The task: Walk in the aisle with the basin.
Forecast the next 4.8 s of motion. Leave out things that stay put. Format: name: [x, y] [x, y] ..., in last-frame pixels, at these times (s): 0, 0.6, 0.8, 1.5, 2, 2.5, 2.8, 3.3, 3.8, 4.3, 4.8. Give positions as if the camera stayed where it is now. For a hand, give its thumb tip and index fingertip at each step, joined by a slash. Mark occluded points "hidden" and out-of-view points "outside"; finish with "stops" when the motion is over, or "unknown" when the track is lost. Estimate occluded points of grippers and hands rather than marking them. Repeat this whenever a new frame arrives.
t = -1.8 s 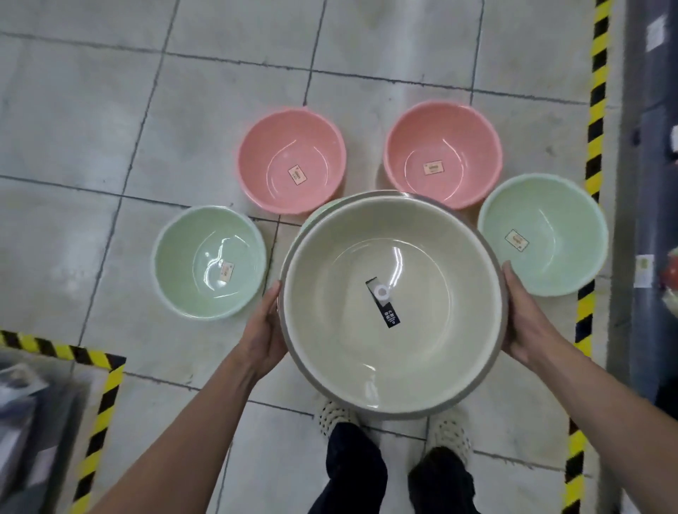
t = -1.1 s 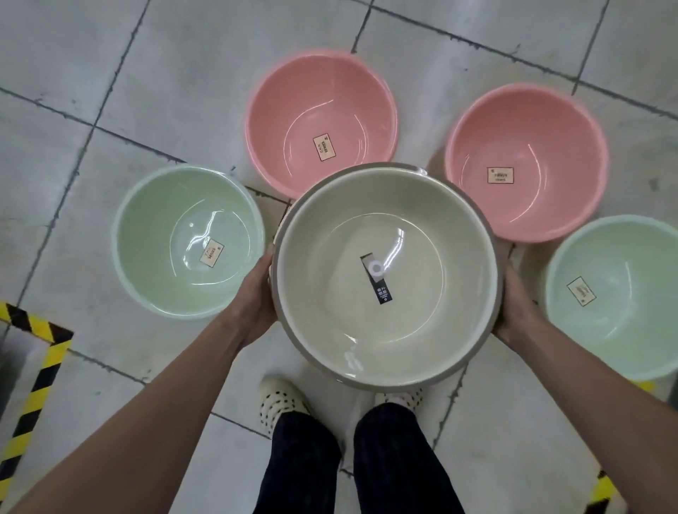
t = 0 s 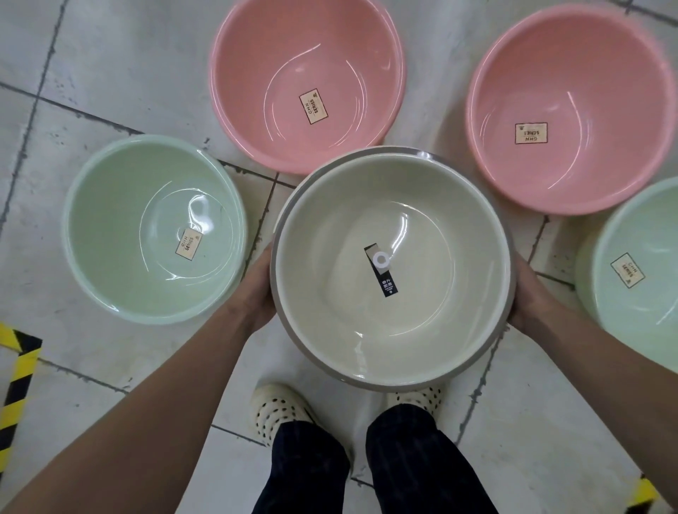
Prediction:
cream basin with grey rim: [392, 267] [296, 361] [173, 359] outside [69, 228] [120, 237] [127, 236] [118, 239] outside outside outside
white basin with green handles: hidden [292, 340] [172, 339] hidden hidden hidden hidden hidden hidden hidden hidden
left hand: [294, 238]/[312, 239] [97, 338]/[169, 322] outside/[50, 345] outside outside/[1, 286] [39, 293]/[51, 283] [49, 283]/[65, 277] [22, 270]/[49, 267] outside outside outside
right hand: [481, 238]/[464, 250] [448, 241]/[399, 266] [318, 192]/[288, 226] outside/[37, 121] [117, 126]/[107, 144] [155, 155]/[164, 172] [166, 157]/[172, 171] [168, 152]/[169, 162] outside outside outside

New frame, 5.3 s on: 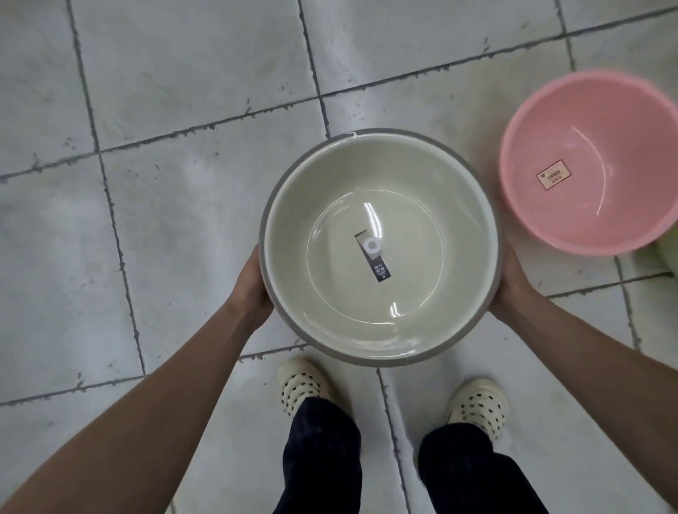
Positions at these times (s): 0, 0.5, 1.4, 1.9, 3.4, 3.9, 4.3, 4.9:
cream basin with grey rim: [381, 247] [375, 247] [434, 216] outside outside [663, 148] [665, 148] outside
left hand: [289, 250]/[301, 246] [296, 244]/[308, 237] [308, 191]/[336, 185] outside [590, 66]/[631, 71] [575, 74]/[605, 84] [584, 74]/[587, 91] outside
right hand: [470, 223]/[454, 227] [463, 233]/[450, 240] [619, 203]/[557, 209] outside outside outside outside outside

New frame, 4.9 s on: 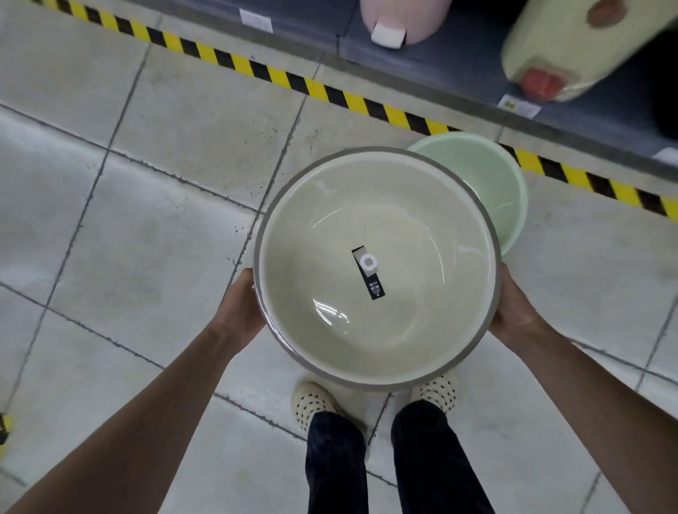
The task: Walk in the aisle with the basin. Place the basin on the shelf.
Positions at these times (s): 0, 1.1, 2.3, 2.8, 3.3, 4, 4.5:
cream basin with grey rim: [377, 268] [471, 195] [461, 244] [429, 207] [238, 1] outside outside
left hand: [271, 276]/[295, 274] [384, 182]/[403, 188] [381, 213]/[379, 232] [297, 201]/[320, 214] [5, 48]/[62, 81] outside outside
right hand: [474, 251]/[450, 251] [544, 224]/[534, 216] [539, 253]/[518, 245] [555, 185]/[523, 190] outside outside outside

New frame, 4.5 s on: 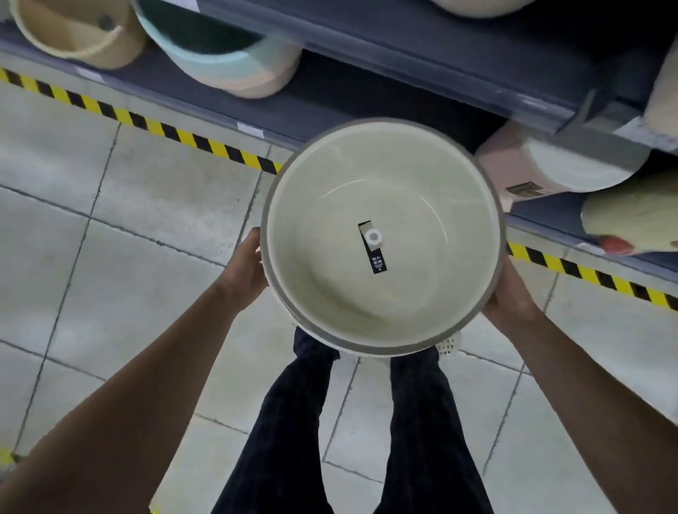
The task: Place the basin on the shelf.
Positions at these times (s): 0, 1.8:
cream basin with grey rim: [383, 236] [401, 97]
left hand: [272, 230]/[293, 238] [341, 67]/[361, 76]
right hand: [481, 243]/[463, 235] [471, 103]/[452, 101]

